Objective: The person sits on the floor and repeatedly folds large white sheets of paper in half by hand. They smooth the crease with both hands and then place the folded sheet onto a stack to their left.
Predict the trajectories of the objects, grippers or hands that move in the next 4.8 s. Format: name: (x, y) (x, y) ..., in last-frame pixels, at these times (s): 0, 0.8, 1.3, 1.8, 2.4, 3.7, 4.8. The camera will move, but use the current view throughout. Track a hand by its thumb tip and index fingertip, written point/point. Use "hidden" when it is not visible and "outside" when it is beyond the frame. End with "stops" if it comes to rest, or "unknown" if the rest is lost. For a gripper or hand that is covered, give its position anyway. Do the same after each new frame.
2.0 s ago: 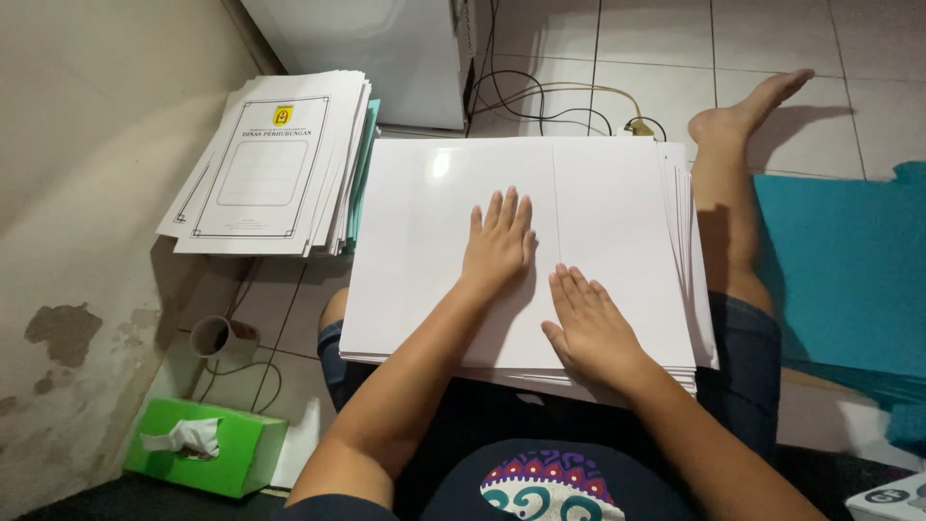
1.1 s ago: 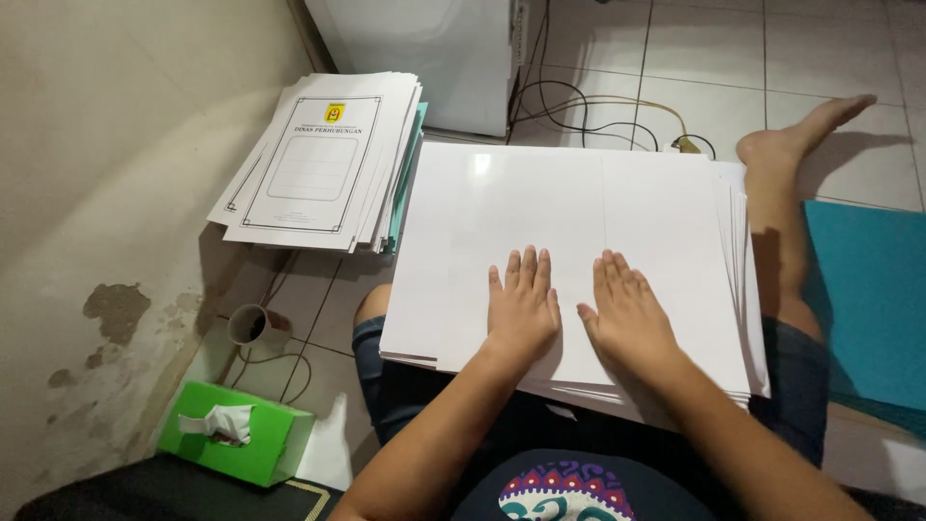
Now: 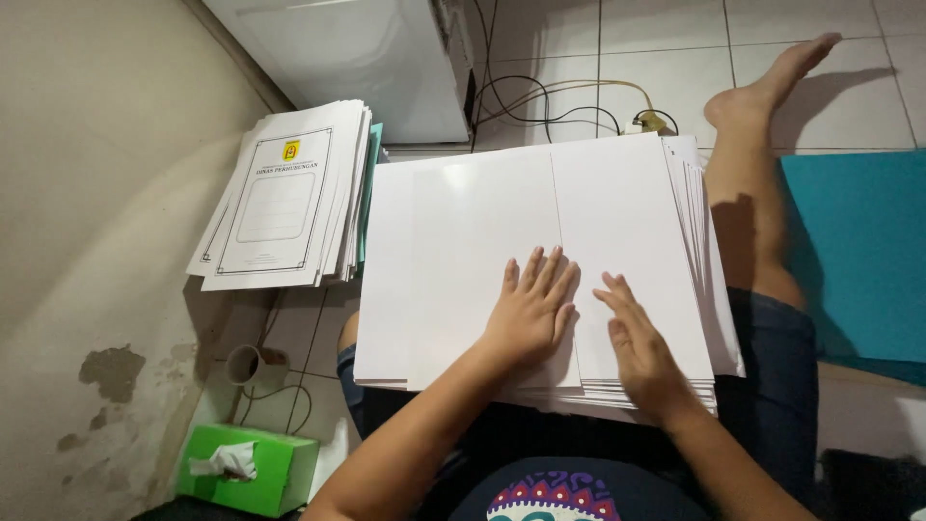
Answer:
white printed folder sheet: (477, 268) (477, 269) (454, 263) (448, 232) (269, 206) (278, 204) (278, 204)
white printed folder sheet: hidden hidden (577, 266) (577, 266) (577, 266) (518, 273) (520, 274)
left hand: (573, 306)/(574, 263) (434, 383)/(449, 354) (332, 364)/(336, 349) (400, 325)/(395, 319) (256, 269)/(241, 274) (405, 318)/(356, 310) (419, 335)/(386, 310)
right hand: (608, 322)/(588, 292) (590, 319)/(565, 296) (513, 311)/(522, 299) (501, 270)/(495, 282) (479, 313)/(473, 311) (675, 373)/(710, 337) (712, 364)/(708, 327)

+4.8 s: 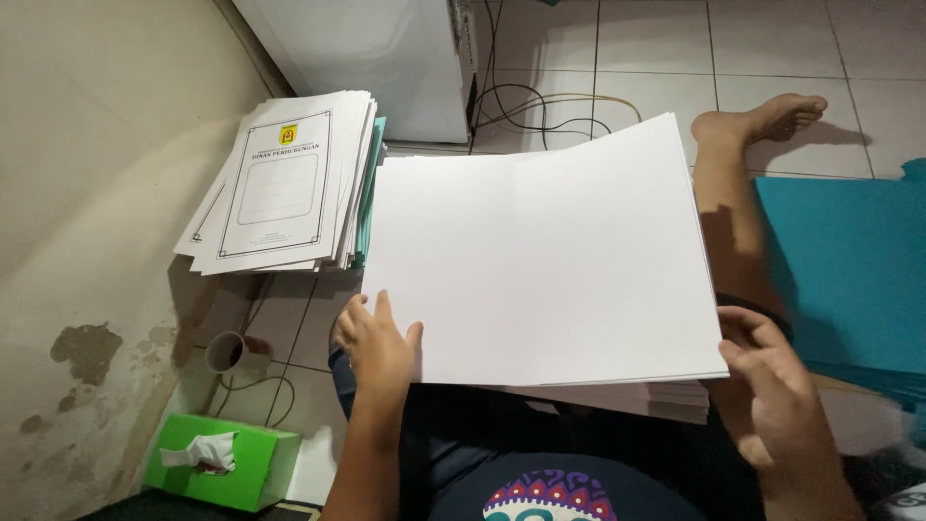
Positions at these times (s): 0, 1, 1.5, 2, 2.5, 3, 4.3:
white printed folder sheet: (528, 263) (518, 261) (507, 252) (437, 271) stops
left hand: (420, 323)/(387, 297) (466, 336)/(477, 328) (491, 340)/(484, 323) (388, 296)/(371, 265) (475, 308)/(474, 275) (473, 305)/(473, 274) (485, 289)/(475, 258)
right hand: (712, 351)/(709, 317) (700, 307)/(720, 300) (542, 359)/(532, 334) (503, 361)/(506, 314) (488, 258)/(496, 224) (481, 242)/(496, 208) (486, 250)/(497, 214)

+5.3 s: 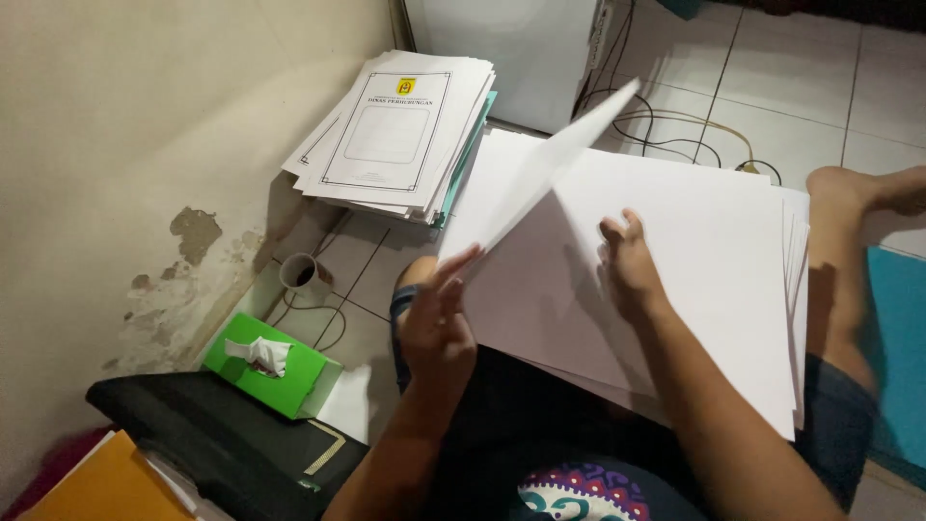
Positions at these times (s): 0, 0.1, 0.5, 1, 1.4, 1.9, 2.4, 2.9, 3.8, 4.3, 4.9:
white printed folder sheet: (543, 188) (497, 175) (393, 86) (375, 156) stops
white printed folder sheet: (651, 289) (651, 289) (651, 289) (651, 289) (602, 277) (647, 240) (651, 207) (629, 247) (661, 229) (634, 237) (616, 247)
stack of large white sheets: (629, 289) (629, 289) (629, 289) (629, 289) (612, 276) (662, 242) (657, 233) (627, 284) (763, 156) (676, 184) (667, 208)
left hand: (469, 283)/(481, 249) (406, 251)/(403, 220) (289, 146)/(242, 133) (440, 233)/(425, 242) (462, 232)/(463, 233) (483, 203)/(485, 194) (415, 170)/(432, 147) (369, 214)/(389, 175) (452, 243)/(449, 224) (471, 239)/(473, 222) (491, 224)/(490, 221)
right hand: (600, 221)/(626, 210) (554, 232)/(578, 222) (450, 179)/(451, 151) (673, 228)/(668, 211) (814, 318)/(775, 303) (856, 305)/(849, 305) outside/(925, 243) outside (889, 236)/(867, 222) (835, 289)/(826, 272) (760, 273)/(746, 266)

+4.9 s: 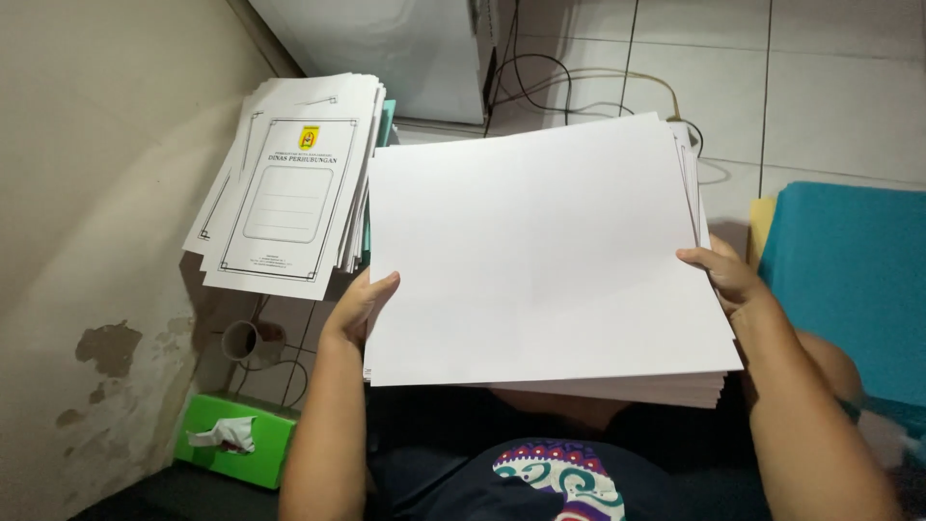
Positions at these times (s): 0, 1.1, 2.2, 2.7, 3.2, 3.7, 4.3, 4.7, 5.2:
white printed folder sheet: (535, 258) (533, 271) (545, 263) (550, 270) (550, 272) (554, 272) (467, 277) (468, 283) (475, 268)
stack of large white sheets: (543, 263) (543, 272) (552, 263) (565, 270) (602, 263) stops
left hand: (399, 274)/(404, 260) (401, 288)/(382, 262) (409, 271)/(390, 240) (406, 274)/(384, 248) (492, 323)/(476, 280) (547, 367)/(552, 328) (374, 309)/(399, 274) (498, 309)/(491, 272) (497, 304)/(492, 269)
right hand: (681, 251)/(670, 242) (667, 251)/(668, 244) (694, 319)/(730, 301) (714, 348)/(708, 299) (733, 331)/(759, 303) (798, 317)/(757, 279) (532, 347)/(546, 299) (526, 343)/(542, 298) (518, 197)/(535, 164)

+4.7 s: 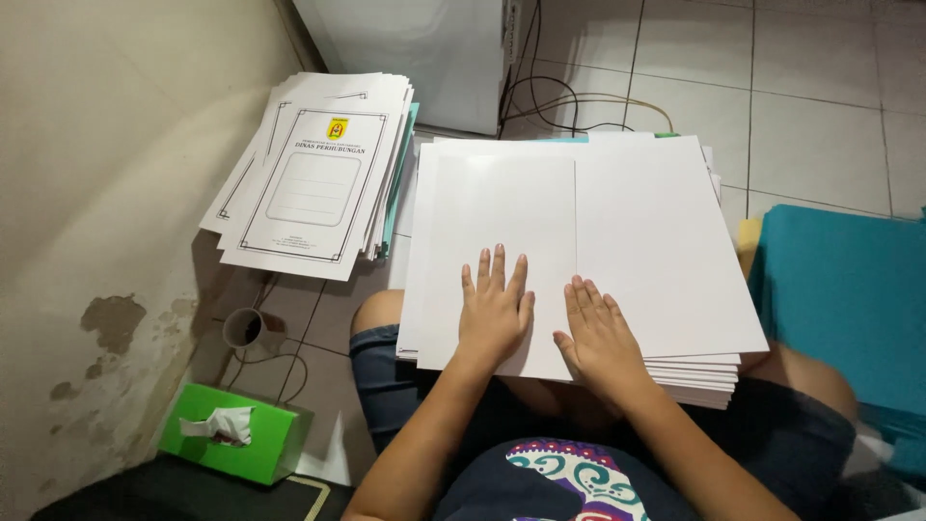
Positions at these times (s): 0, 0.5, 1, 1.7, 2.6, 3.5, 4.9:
white printed folder sheet: (502, 268) (504, 257) (497, 251) (497, 261) (487, 263) (315, 176) (310, 152)
white printed folder sheet: (651, 246) (651, 246) (651, 246) (651, 246) (651, 246) (651, 246) (573, 251)
left hand: (532, 292)/(524, 259) (530, 289)/(522, 257) (568, 205)/(573, 178) (548, 185)/(549, 158) (496, 364)/(521, 341) (343, 228)/(293, 207) (581, 328)/(580, 286)
right hand: (553, 330)/(567, 290) (549, 192)/(564, 164) (558, 337)/(569, 295) (556, 242)/(570, 209) (584, 310)/(585, 273) (577, 312)/(576, 274) (746, 316)/(754, 301)

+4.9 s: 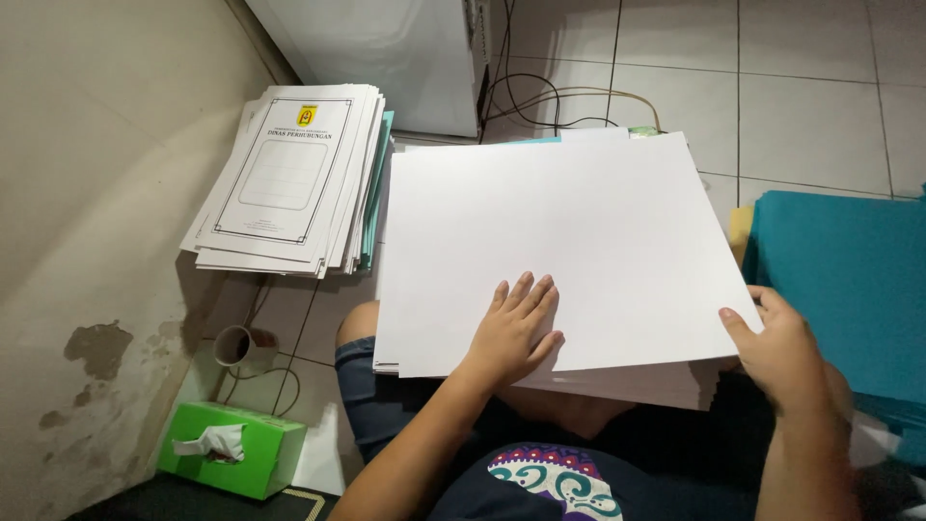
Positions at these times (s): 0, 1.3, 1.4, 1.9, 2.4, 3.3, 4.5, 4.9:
white printed folder sheet: (553, 253) (477, 264) (481, 264) (479, 262) (475, 262) (474, 262) (267, 168) (260, 181)
left hand: (558, 334)/(555, 290) (518, 276)/(508, 244) (519, 275)/(508, 243) (512, 272)/(505, 240) (530, 263)/(515, 230) (539, 336)/(529, 295) (194, 250)/(199, 253) (322, 255)/(301, 240)
right hand: (727, 313)/(736, 296) (536, 308)/(545, 271) (532, 277)/(544, 242) (521, 209)/(537, 177) (539, 346)/(547, 302) (542, 342)/(546, 301) (555, 315)/(554, 333) (564, 318)/(559, 329)

